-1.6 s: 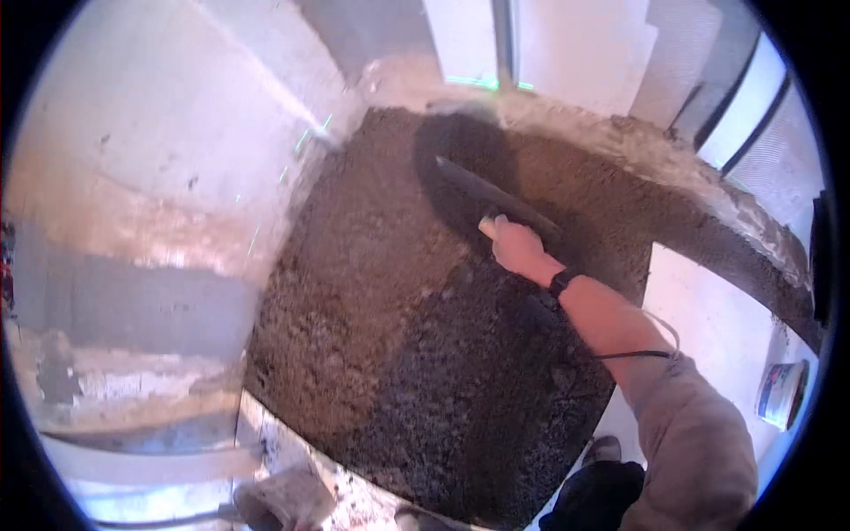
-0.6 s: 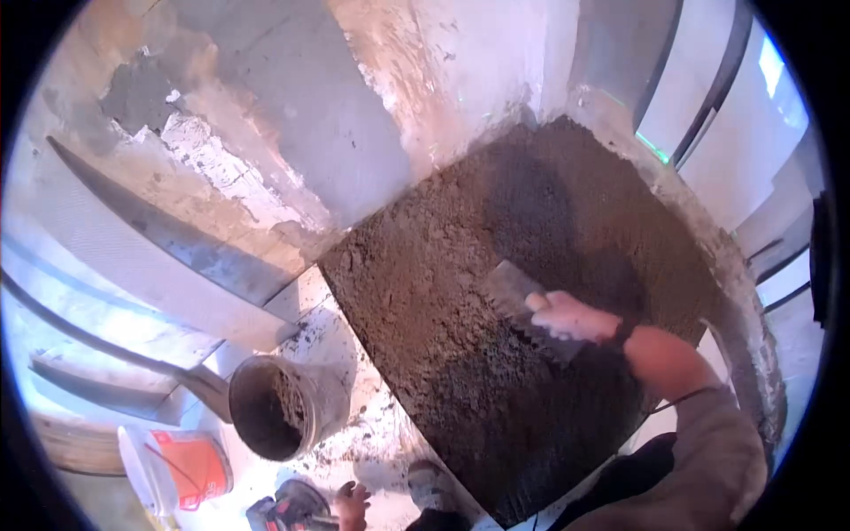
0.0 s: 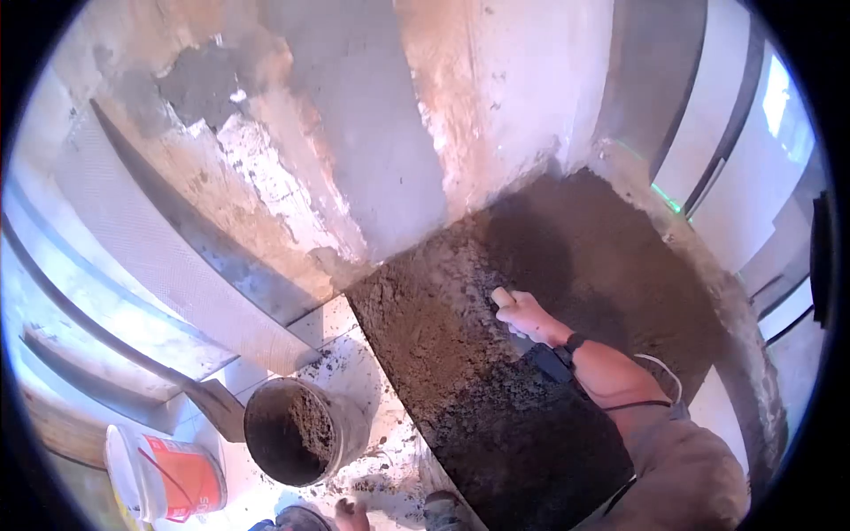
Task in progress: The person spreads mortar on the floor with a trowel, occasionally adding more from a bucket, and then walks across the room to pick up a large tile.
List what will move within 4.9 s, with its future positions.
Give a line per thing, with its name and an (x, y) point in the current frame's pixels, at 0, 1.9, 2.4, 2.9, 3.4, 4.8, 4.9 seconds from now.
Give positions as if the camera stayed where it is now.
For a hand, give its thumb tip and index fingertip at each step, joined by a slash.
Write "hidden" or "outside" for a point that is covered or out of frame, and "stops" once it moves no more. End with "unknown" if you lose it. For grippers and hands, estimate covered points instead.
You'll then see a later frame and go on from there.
notched steel trowel with wooden handle: (511, 313) hidden (713, 364) (607, 388) (616, 410) (377, 377) (471, 363)

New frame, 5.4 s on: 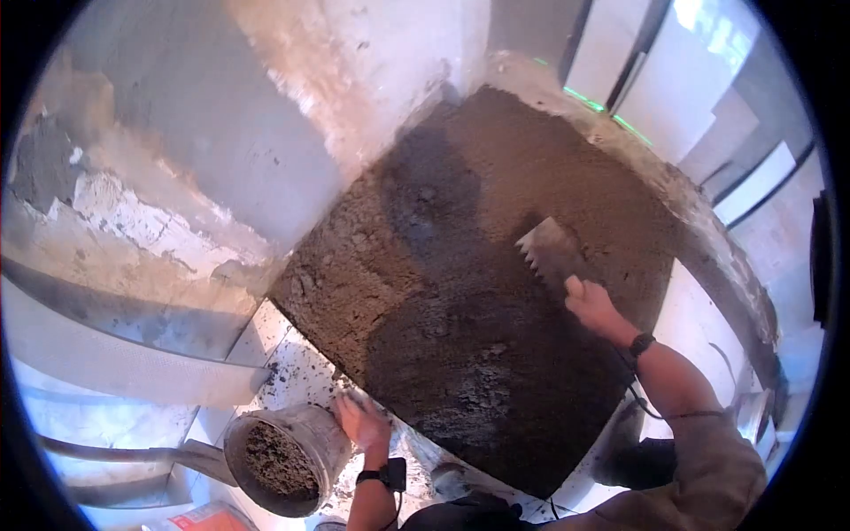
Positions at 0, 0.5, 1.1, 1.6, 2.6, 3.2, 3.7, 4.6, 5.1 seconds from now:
notched steel trowel with wooden handle: (564, 272) (402, 300) (297, 387) (244, 433) (574, 240) (541, 381) (563, 394) (508, 402) (526, 243)
left hand: (370, 400)/(345, 391) (366, 401)/(343, 394) (362, 418)/(341, 410) (373, 446)/(353, 439) (384, 414)/(360, 407) (376, 423)/(356, 419) (380, 423)/(363, 417) (383, 433)/(374, 431) (377, 449)/(368, 445)
right hand: (565, 304)/(573, 301) (391, 309)/(400, 308) (318, 398)/(341, 383) (294, 445)/(302, 439) (563, 278)/(565, 271) (561, 410)/(556, 402) (576, 428)/(569, 422) (535, 424)/(527, 419) (510, 286)/(510, 272)

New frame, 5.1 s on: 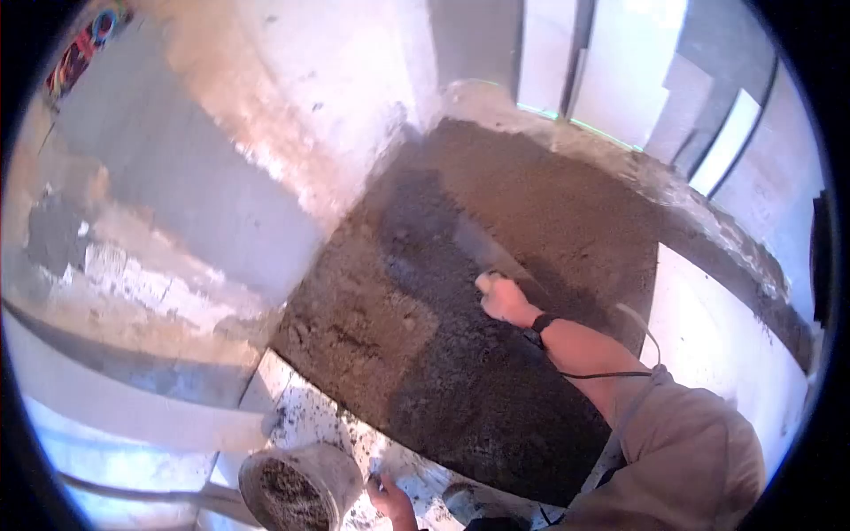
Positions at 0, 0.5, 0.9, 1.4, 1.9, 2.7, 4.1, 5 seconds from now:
notched steel trowel with wooden handle: (494, 263) (403, 387) (356, 351) (319, 344) (314, 354) (414, 263) (198, 462) (422, 310)
left hand: (386, 477)/(377, 475) (379, 451)/(357, 445) (374, 437)/(358, 426) (384, 462)/(375, 457) (386, 462)/(373, 458) (389, 459)/(369, 453) (378, 488)/(374, 487) (373, 448)/(357, 445)
right hand: (485, 306)/(484, 293) (426, 406)/(427, 394) (366, 390)/(377, 377) (320, 379)/(330, 372) (315, 393)/(320, 385) (410, 271)/(414, 270) (200, 474)/(210, 452) (426, 332)/(430, 331)

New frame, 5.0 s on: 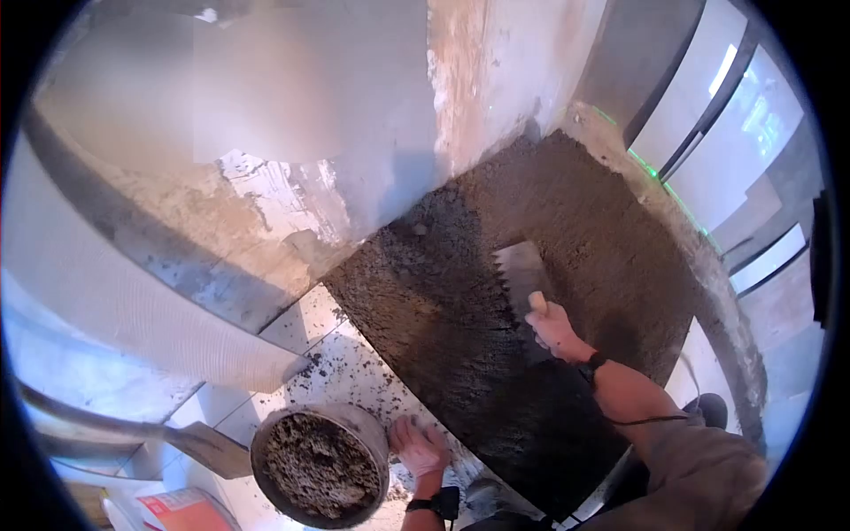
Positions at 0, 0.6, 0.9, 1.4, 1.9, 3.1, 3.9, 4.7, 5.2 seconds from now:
notched steel trowel with wooden handle: (529, 297) (427, 282) (441, 275) (333, 471) (454, 325) (493, 242) (560, 267) (674, 253) (660, 343)
left hand: (430, 427)/(410, 419) (428, 429)/(405, 419) (431, 431)/(407, 421) (432, 434)/(407, 423) (434, 432)/(410, 423) (435, 421)/(411, 415) (439, 421)/(409, 417) (458, 487)/(438, 483) unknown
right hand: (526, 320)/(528, 320) (421, 293)/(427, 293) (449, 296)/(457, 291) (369, 507)/(377, 490) (472, 388)/(469, 360) (475, 274)/(488, 272) (558, 303)/(558, 301) (666, 268)/(666, 267) unknown

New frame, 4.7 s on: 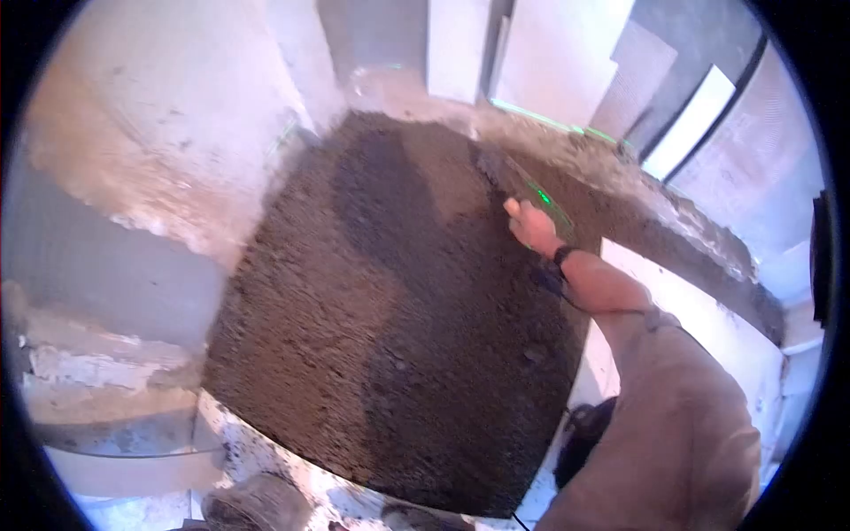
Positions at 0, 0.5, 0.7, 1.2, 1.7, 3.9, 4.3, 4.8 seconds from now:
notched steel trowel with wooden handle: (521, 194) (533, 324) (532, 377) (574, 211) (530, 361) (511, 265) (446, 439) (450, 451)

